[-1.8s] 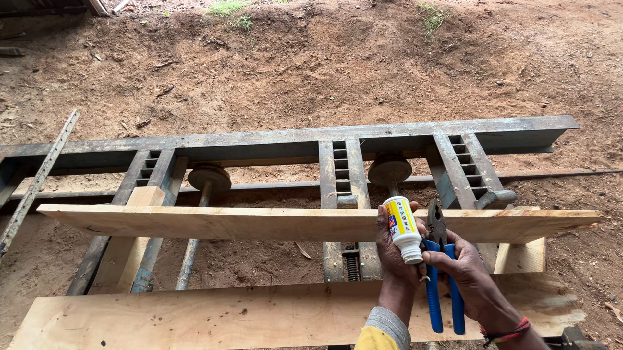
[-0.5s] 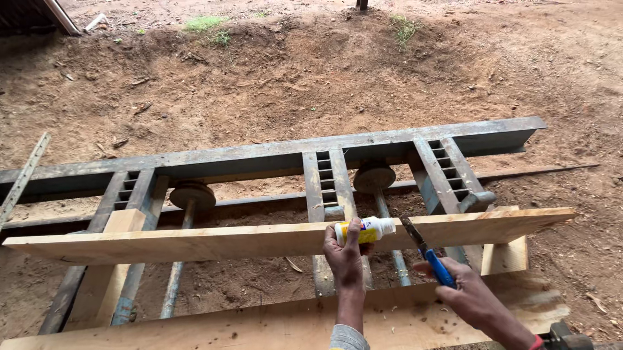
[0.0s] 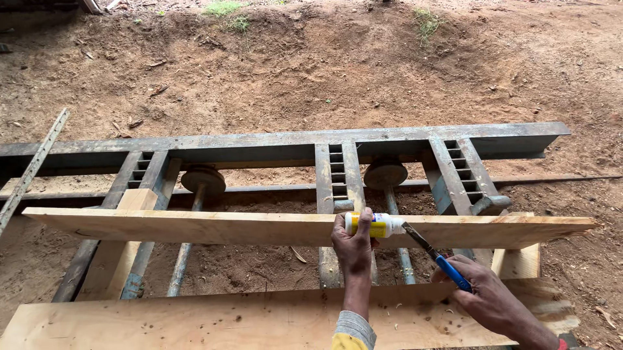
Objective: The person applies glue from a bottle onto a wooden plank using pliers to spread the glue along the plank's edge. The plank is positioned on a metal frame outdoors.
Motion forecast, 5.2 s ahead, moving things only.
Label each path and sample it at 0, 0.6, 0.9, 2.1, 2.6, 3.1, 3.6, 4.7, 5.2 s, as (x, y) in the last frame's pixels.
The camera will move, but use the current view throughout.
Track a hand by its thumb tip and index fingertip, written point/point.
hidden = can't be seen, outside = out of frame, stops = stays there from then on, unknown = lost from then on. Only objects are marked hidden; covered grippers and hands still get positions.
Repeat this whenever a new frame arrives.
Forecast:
white and yellow glue bottle: (374, 226) (386, 232) (389, 235) (429, 231) (455, 216) (454, 230) (459, 233) (501, 214) (513, 189)
blue-handled pliers: (439, 259) (443, 278) (449, 269) (488, 274) (577, 261) (603, 262) (601, 243) (604, 268) (576, 303)
small white bottle stopper: hidden hidden (417, 220) (473, 223) (545, 220) (558, 232) (563, 231) (572, 236) (558, 257)
left hand: (367, 211)/(364, 217) (361, 212)/(367, 222) (371, 216)/(387, 226) (411, 215)/(424, 222) (437, 207)/(445, 214) (438, 220)/(444, 228) (447, 222)/(450, 231) (508, 210)/(485, 208) (510, 176)/(504, 188)
right hand: (457, 297)/(440, 281) (456, 313)/(454, 315) (463, 316)/(466, 308) (486, 315)/(493, 308) (582, 287)/(579, 281) (606, 279)/(620, 288) outside (611, 290)/(606, 292) (570, 327)/(566, 322)

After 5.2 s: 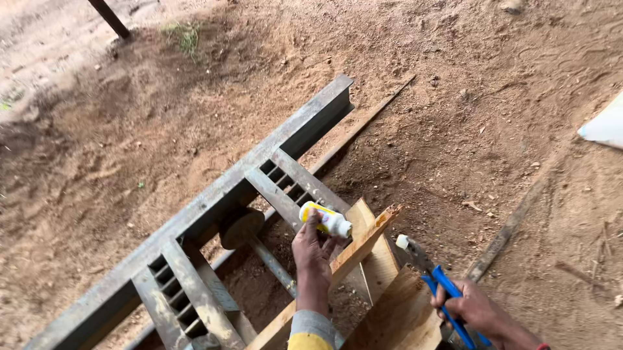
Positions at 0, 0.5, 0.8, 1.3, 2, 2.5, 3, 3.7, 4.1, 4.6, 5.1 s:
white and yellow glue bottle: (325, 220) (316, 229) (336, 243) (315, 247) (340, 332) (348, 311) (349, 303) (347, 308) (345, 312) (345, 304) (341, 302)
blue-handled pliers: (436, 278) (411, 267) (393, 228) (418, 256) outside (448, 349) (439, 334) (426, 334) (426, 331) (428, 319) (438, 330)
small white bottle stopper: (402, 241) (387, 221) (371, 178) (374, 220) (416, 328) outside stops
left hand: (312, 214)/(321, 219) (294, 226)/(308, 225) (313, 243)/(329, 237) (294, 250)/(309, 243) (320, 333)/(333, 329) (329, 307)/(339, 306) (336, 298)/(339, 297) (339, 303)/(330, 300) (334, 311)/(331, 310) (334, 301)/(329, 302) (328, 299)/(330, 302)
right hand: (445, 308)/(440, 305) (404, 288)/(402, 287) (379, 253)/(375, 249) (436, 290)/(418, 278) outside outside outside outside outside/(451, 337) (470, 348)/(452, 320) outside/(454, 349)

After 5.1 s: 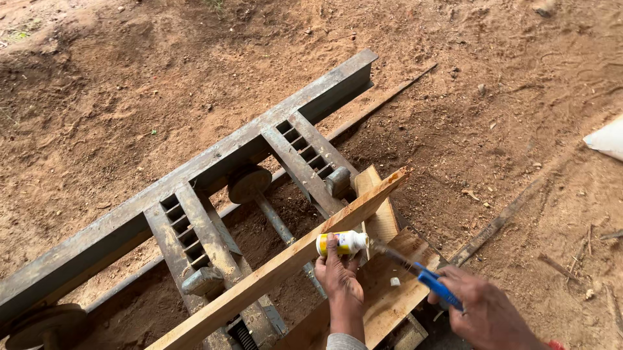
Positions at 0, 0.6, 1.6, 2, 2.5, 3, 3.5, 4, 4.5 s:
white and yellow glue bottle: (342, 243) (346, 238) (364, 238) (359, 226) (364, 226) (370, 229) (353, 232) (348, 229) (369, 233)
blue-handled pliers: (424, 275) (463, 254) (449, 263) (439, 271) (440, 271) (440, 273) (443, 280) (456, 261) (440, 271)
left hand: (330, 237)/(330, 244) (331, 234)/(339, 234) (349, 227)/(362, 236) (345, 221)/(347, 224) (350, 220)/(352, 222) (354, 220)/(363, 227) (331, 227)/(346, 227) (332, 222)/(343, 230) (351, 220)/(364, 232)
right hand: (453, 302)/(435, 291) (487, 297)/(448, 262) (476, 300)/(448, 268) (474, 315)/(449, 296) (474, 315)/(450, 303) (470, 315)/(461, 315) (479, 323)/(472, 325) (482, 301)/(445, 271) (463, 311)/(437, 282)

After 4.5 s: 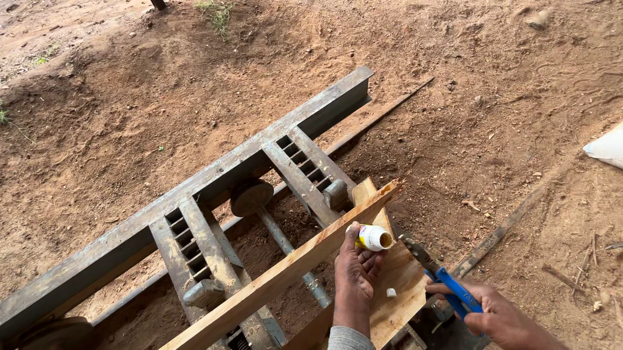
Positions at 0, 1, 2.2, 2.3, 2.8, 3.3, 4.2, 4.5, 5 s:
white and yellow glue bottle: (370, 237) (372, 230) (372, 227) (373, 227) (379, 222) (369, 210) (364, 175) (356, 169) (360, 174)
blue-handled pliers: (441, 275) (443, 274) (467, 269) (467, 271) (460, 267) (457, 267) (442, 306) stops
left hand: (352, 225)/(366, 237) (360, 219)/(366, 233) (362, 218)/(365, 228) (362, 217)/(365, 227) (369, 212)/(371, 222) (362, 200)/(357, 205) (364, 165)/(354, 168) (347, 159)/(347, 164) (345, 164)/(358, 173)
right hand: (465, 315)/(439, 286) (472, 314)/(442, 288) (480, 311)/(459, 286) (482, 313)/(456, 286) (476, 306)/(449, 283) (472, 305)/(450, 282) (456, 340)/(437, 315) (441, 325)/(435, 313) unknown

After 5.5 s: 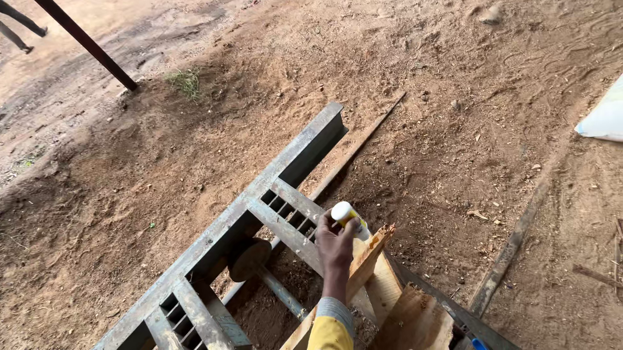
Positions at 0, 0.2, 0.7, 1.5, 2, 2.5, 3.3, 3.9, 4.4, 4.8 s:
white and yellow glue bottle: (350, 220) (357, 230) (348, 234) (354, 235) (355, 233) (357, 233) (367, 228) (352, 239) (355, 239) (358, 239)
blue-handled pliers: (478, 347) (479, 348) outside (475, 320) (434, 255) (422, 233) (436, 245) (448, 311) outside outside
left hand: (354, 220)/(339, 210) (366, 233)/(350, 222) (358, 237)/(340, 226) (366, 239)/(345, 226) (366, 237)/(350, 227) (368, 234)/(346, 226) (378, 234)/(354, 221) (364, 241)/(349, 236) stops

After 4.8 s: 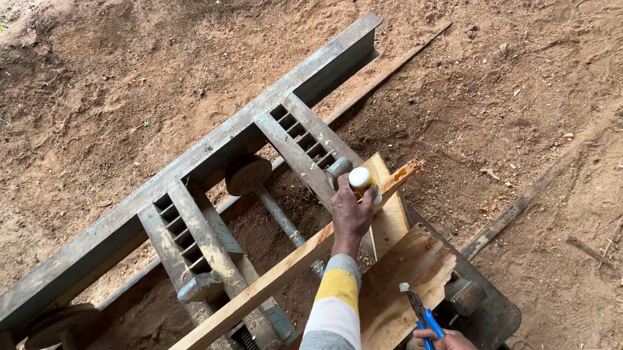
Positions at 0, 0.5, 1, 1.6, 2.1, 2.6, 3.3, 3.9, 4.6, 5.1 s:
white and yellow glue bottle: (364, 184) (359, 183) (365, 184) (361, 180) (330, 204) (307, 221) (351, 181) (333, 197) (295, 230) (266, 250)
blue-handled pliers: (426, 318) (442, 273) (460, 185) (455, 190) (447, 189) (437, 190) (455, 196) (446, 195) (419, 211) (405, 228)
small white bottle stopper: (404, 287) (408, 245) (419, 164) (414, 166) (406, 171) (396, 174) (415, 176) (404, 177) (371, 201) (352, 222)
left hand: (375, 187)/(355, 176) (370, 186)/(352, 178) (375, 186)/(359, 180) (371, 182)/(356, 177) (340, 203)/(323, 197) (317, 218)/(302, 215) (361, 180)/(341, 171) (344, 197)/(325, 191) (304, 228)/(285, 223) (275, 248)/(258, 244)
right hand: (434, 348)/(412, 331) (456, 302)/(448, 300) (481, 208)/(478, 209) (469, 214)/(469, 217) (459, 217)/(459, 217) (450, 216)/(449, 216) (467, 224)/(466, 223) (458, 223)/(457, 222) (433, 238)/(433, 237) (420, 256)/(419, 255)

